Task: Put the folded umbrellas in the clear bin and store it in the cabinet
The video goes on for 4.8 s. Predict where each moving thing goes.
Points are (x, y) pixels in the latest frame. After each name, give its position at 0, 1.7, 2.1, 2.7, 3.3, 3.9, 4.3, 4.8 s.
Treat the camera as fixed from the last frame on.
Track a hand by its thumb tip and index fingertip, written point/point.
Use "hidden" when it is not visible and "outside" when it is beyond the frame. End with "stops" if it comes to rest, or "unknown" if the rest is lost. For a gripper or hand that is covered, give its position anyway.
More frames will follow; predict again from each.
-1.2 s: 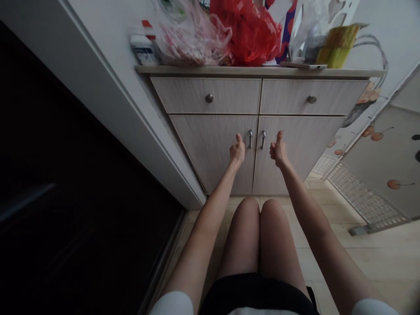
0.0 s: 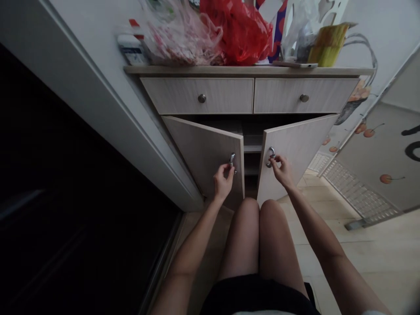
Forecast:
left wooden cabinet door: (209, 164) (151, 188) (138, 181) stops
right wooden cabinet door: (294, 160) hidden (360, 175) stops
clear plastic bin: hidden (264, 135) (264, 135) (267, 135) (266, 136) (264, 172) (259, 188) (261, 189)
left hand: (233, 168)/(231, 167) (115, 214)/(118, 222) (169, 203)/(166, 196) (248, 134)/(250, 137) (245, 134)/(246, 136) (234, 182)/(235, 183) (233, 202)/(232, 203) (232, 192)/(233, 186)

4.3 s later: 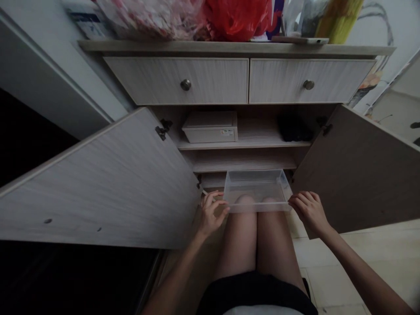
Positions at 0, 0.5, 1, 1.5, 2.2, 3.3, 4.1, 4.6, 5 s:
navy folded umbrella: (287, 129) (287, 129) (285, 127) (277, 132) (256, 178) (255, 181) (255, 181) hidden hidden
dark patterned folded umbrella: (297, 129) (297, 129) (297, 129) (297, 129) (297, 129) (294, 128) (281, 135) (263, 183) (257, 185)
left hand: (228, 206)/(227, 205) (226, 194)/(228, 186) stops
right hand: (292, 202)/(287, 204) (289, 182)/(288, 179) (284, 136)/(287, 133) (283, 140)/(289, 133) (273, 181)/(268, 174) (293, 140)/(296, 135) (294, 140)/(300, 141) (286, 184)/(287, 179) (279, 190)/(277, 186)

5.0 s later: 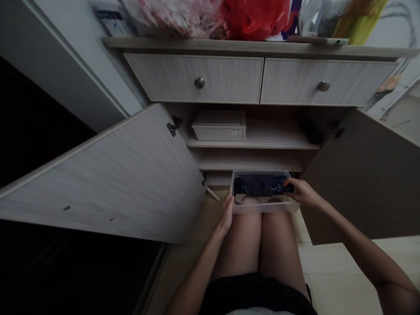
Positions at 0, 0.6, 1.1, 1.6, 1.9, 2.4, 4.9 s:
dark patterned folded umbrella: (312, 130) (312, 130) (309, 131) (290, 152) (269, 177) (264, 190) (272, 193)
right hand: (286, 193)/(284, 188) (291, 161)/(292, 158) (305, 144)/(316, 136) unknown

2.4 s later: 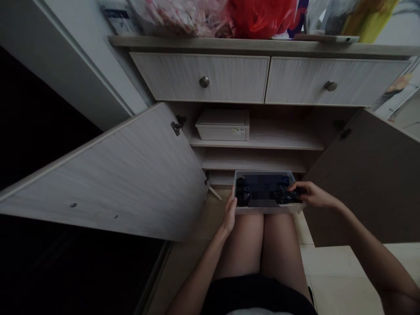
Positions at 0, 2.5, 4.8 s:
clear plastic bin: (268, 193) (270, 192) (283, 143)
white plastic drawer case: (223, 125) (228, 130) (247, 140)
left hand: (235, 197)/(236, 185) (199, 127)/(201, 140) (216, 139)/(218, 141)
right hand: (294, 198)/(288, 194) (298, 186)/(286, 191) (292, 135)/(291, 137)

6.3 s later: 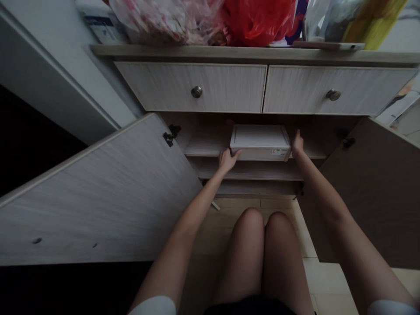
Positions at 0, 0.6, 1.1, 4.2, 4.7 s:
left wooden cabinet door: (115, 197) (115, 197) (115, 197) (192, 184) (211, 174)
right wooden cabinet door: (384, 194) (384, 194) (384, 194) (352, 193) (326, 175)
left hand: (241, 150)/(234, 149) (247, 159)/(243, 144) (248, 148)/(243, 134) (204, 216)/(201, 211) (242, 181)/(244, 181)
right hand: (297, 128)/(288, 129) (271, 160)/(273, 146) (269, 149)/(271, 135) (369, 236)/(366, 232) (294, 185)/(294, 184)

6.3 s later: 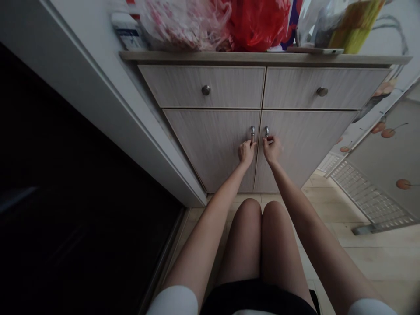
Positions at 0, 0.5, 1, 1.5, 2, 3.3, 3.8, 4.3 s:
left wooden cabinet door: (220, 153) (220, 153) (220, 153) (220, 153) (219, 153) (170, 183) (151, 187) (140, 184)
right wooden cabinet door: (299, 152) (299, 152) (299, 152) (299, 152) (299, 154) (339, 177) (358, 181) (382, 186)
left hand: (254, 143)/(255, 146) (249, 144)/(248, 144) (234, 156)/(235, 144) (238, 156)/(239, 143) (255, 145)/(252, 138) (152, 213)/(149, 218) (101, 228)/(119, 222) (141, 226)/(108, 221)
right hand: (265, 137)/(266, 140) (266, 139)/(270, 140) (290, 157)/(289, 135) (287, 154)/(284, 137) (265, 138)/(267, 136) (359, 204)/(350, 206) unknown

